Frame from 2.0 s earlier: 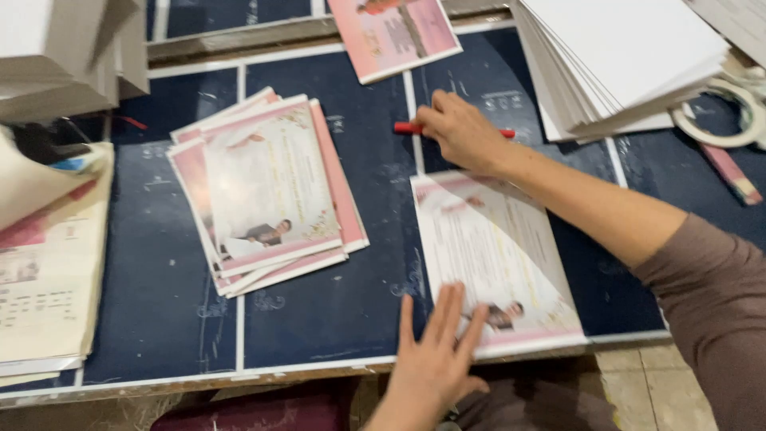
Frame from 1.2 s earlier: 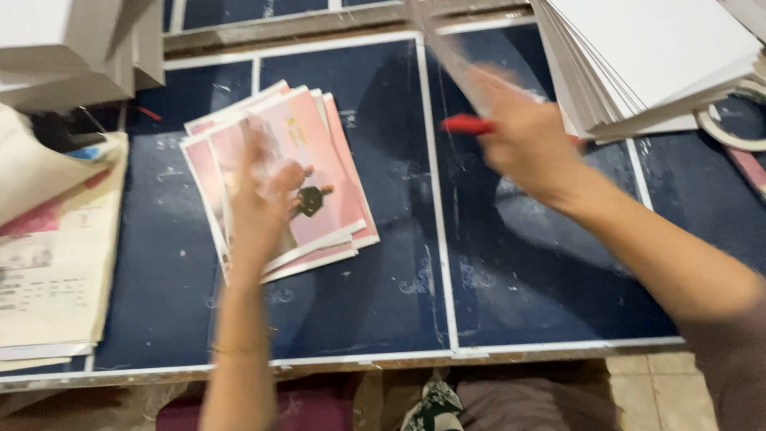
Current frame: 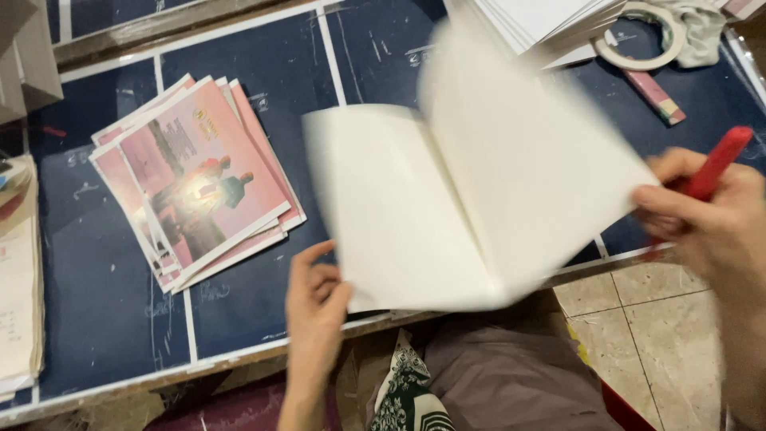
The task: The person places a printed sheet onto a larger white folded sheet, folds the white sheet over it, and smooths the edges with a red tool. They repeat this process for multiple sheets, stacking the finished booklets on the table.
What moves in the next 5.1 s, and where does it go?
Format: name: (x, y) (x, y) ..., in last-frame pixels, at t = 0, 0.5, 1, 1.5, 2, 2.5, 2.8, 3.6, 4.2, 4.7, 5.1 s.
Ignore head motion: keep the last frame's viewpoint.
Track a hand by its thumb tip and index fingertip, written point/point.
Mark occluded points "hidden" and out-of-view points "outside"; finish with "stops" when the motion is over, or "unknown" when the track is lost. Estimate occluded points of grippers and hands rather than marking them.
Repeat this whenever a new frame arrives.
red pen-like tool: (704, 186) (629, 204) (566, 220) (512, 234) (510, 237) (510, 235) (536, 324) (499, 219) (514, 226) (536, 165) (443, 263)
pink printed invitation sheet: (461, 198) (469, 199) (461, 195) (517, 186) (499, 188) (489, 191) (487, 215) (426, 185) (413, 195) (416, 199) (414, 202)
white insert board: hidden (560, 5) (526, 17) (379, 195) (398, 206) (404, 215) (406, 228) (365, 210) hidden hidden hidden
left hand: (351, 288)/(335, 247) (359, 294)/(343, 250) (349, 266)/(349, 245) (353, 274)/(324, 234) (351, 273)/(332, 229) (373, 291)/(351, 233) (375, 306)/(353, 245) (350, 242)/(330, 192) (387, 281)/(356, 218) (388, 280)/(364, 218) (391, 285)/(346, 220)

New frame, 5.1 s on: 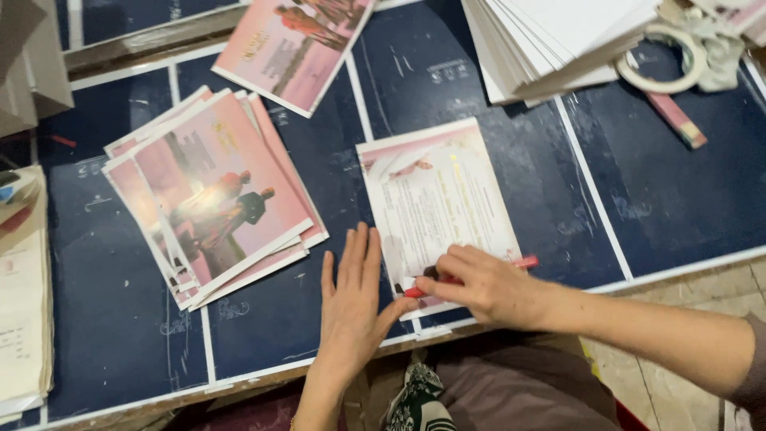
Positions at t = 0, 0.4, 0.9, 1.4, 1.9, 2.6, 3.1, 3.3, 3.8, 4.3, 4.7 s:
red pen-like tool: (470, 278) (391, 105) (447, 150) (583, 309) (521, 307) (656, 230) (643, 207) (638, 198) (624, 173) (549, 262) (547, 262)
pink printed invitation sheet: (440, 215) (451, 216) (258, 309) (218, 188) stops
pink printed invitation sheet: (297, 46) (297, 46) (392, 94) (490, 258) (538, 207) (497, 246) (507, 214) (506, 220) (543, 286) (541, 214) (531, 213)
white insert board: hidden hidden hidden hidden hidden hidden (588, 33) (544, 69) (429, 164) (429, 227) (428, 234)
left hand: (417, 299)/(375, 233) (454, 340)/(435, 266) (151, 378)/(96, 355) (396, 358)/(371, 274) (472, 320)/(478, 270) (417, 307)/(405, 269) (383, 309)/(373, 275) (384, 316)/(372, 283) (400, 286)/(378, 238) (387, 304)/(370, 263) (385, 302)/(366, 262)
right hand: (448, 282)/(421, 285) (363, 107)/(350, 103) (400, 184)/(402, 155) (546, 320)/(521, 307) (504, 291)/(481, 280) (597, 257)/(612, 246) unknown

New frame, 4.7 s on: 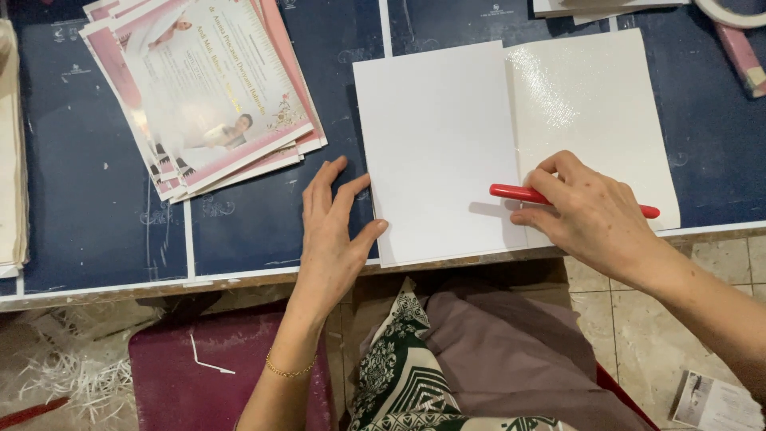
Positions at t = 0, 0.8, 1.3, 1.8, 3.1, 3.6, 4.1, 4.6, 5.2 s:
red pen-like tool: (563, 200) (631, 304) (541, 163) (566, 172) outside outside outside (614, 199) (626, 137)
pink printed invitation sheet: (557, 144) (534, 179) (468, 121) (466, 129) (460, 142) (243, 87) (234, 83) stops
pink printed invitation sheet: hidden hidden hidden hidden outside outside outside (500, 123) (500, 136)
white insert board: (438, 153) (443, 187) (394, 117) hidden hidden hidden hidden hidden hidden
left hand: (381, 221)/(366, 175) (398, 262)/(392, 199) (396, 164)/(386, 112) (409, 210)/(406, 155) (417, 137)/(398, 103) (131, 82)/(149, 58) (259, 118)/(275, 75) (511, 226)/(514, 217) (421, 188)/(421, 141)
right hand: (514, 219)/(536, 195) (590, 291)/(575, 296) (512, 195)/(524, 114) (503, 204)/(513, 125) outside outside outside (567, 190)/(576, 200) (569, 193)/(591, 196)

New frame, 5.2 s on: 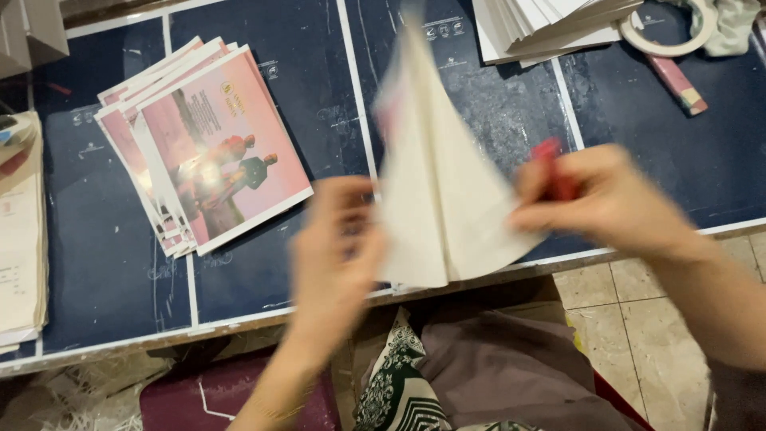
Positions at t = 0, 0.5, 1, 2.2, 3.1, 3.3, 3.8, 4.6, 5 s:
red pen-like tool: (553, 174) hidden hidden (506, 226) (522, 233) (519, 232) (434, 179) (431, 223) (399, 1)
pink printed invitation sheet: (440, 186) (476, 196) (487, 189) (487, 189) (416, 191) (419, 192) (428, 193) (391, 163) (176, 119)
white insert board: hidden hidden (551, 5) (416, 208) hidden hidden hidden hidden hidden
left hand: (384, 232)/(379, 192) (347, 273)/(345, 244) (361, 245)/(363, 246) (374, 284)/(372, 237) (360, 236)/(344, 190) (398, 274)/(361, 200) (399, 273)/(358, 204) (342, 215)/(327, 182) (120, 158)/(99, 137)

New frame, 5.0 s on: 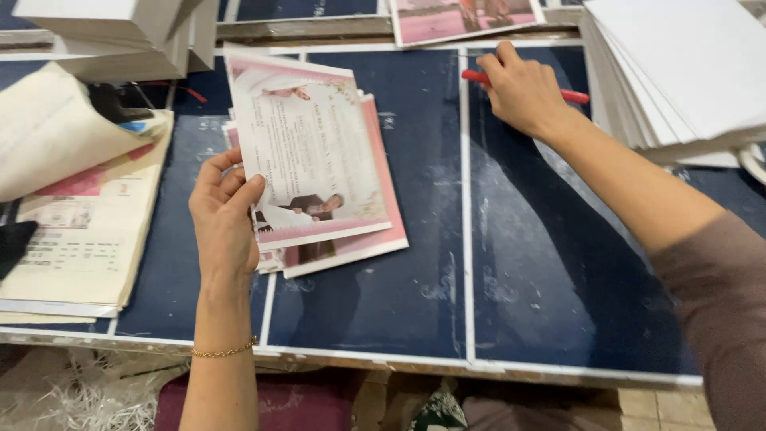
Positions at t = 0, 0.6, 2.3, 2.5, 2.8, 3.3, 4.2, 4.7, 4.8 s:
red pen-like tool: (524, 86) (497, 66) hidden hidden (667, 293) (630, 335) (638, 343) (661, 384) (638, 344)
pink printed invitation sheet: (305, 150) (313, 176) stops
pink printed invitation sheet: (467, 18) (431, 31) (575, 286) (572, 281) (584, 358) (626, 282) (598, 282) (616, 274) (556, 256)
white insert board: hidden hidden hidden hidden (539, 233) (501, 280) (499, 290) (511, 272) (495, 259)
left hand: (259, 178)/(245, 155) (352, 219)/(343, 189) (436, 283)/(442, 223) (434, 274)/(448, 240) (484, 302)/(469, 252) (443, 336)/(447, 304) (462, 371)/(452, 303) (473, 341)/(468, 281) (474, 311)/(472, 266)
right hand: (484, 86)/(485, 66) (456, 63)/(474, 59) unknown

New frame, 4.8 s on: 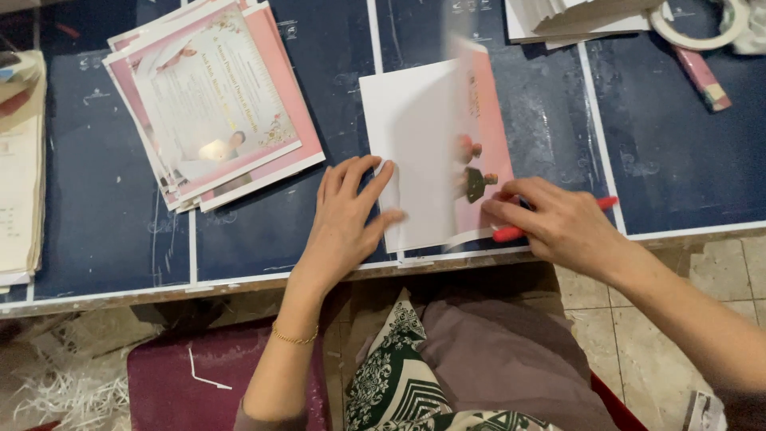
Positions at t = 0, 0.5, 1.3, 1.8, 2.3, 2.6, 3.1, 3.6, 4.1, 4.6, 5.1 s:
red pen-like tool: (554, 219) (525, 189) (509, 221) (474, 183) outside outside (480, 242) (478, 257) (691, 198) hidden hidden
pink printed invitation sheet: (476, 150) (441, 149) (440, 152) (385, 112) (208, 114) (198, 106) stops
pink printed invitation sheet: hidden hidden outside outside outside outside (390, 131) (421, 159) (487, 132) (500, 153) (499, 153)
left hand: (396, 214)/(389, 169) (400, 228)/(382, 164) (400, 223)/(391, 156) (324, 165)/(317, 144) (115, 92)/(65, 72) (211, 110)/(200, 82) (403, 189)/(393, 156) (405, 241)/(405, 196) (367, 244)/(358, 200) (362, 239)/(355, 197) (380, 194)/(370, 154)
right hand: (535, 222)/(511, 213) (463, 222)/(449, 172) (475, 229)/(455, 232) (462, 188)/(429, 181) outside outside (443, 253)/(445, 240) (477, 246)/(462, 253) (642, 188)/(668, 200) unknown

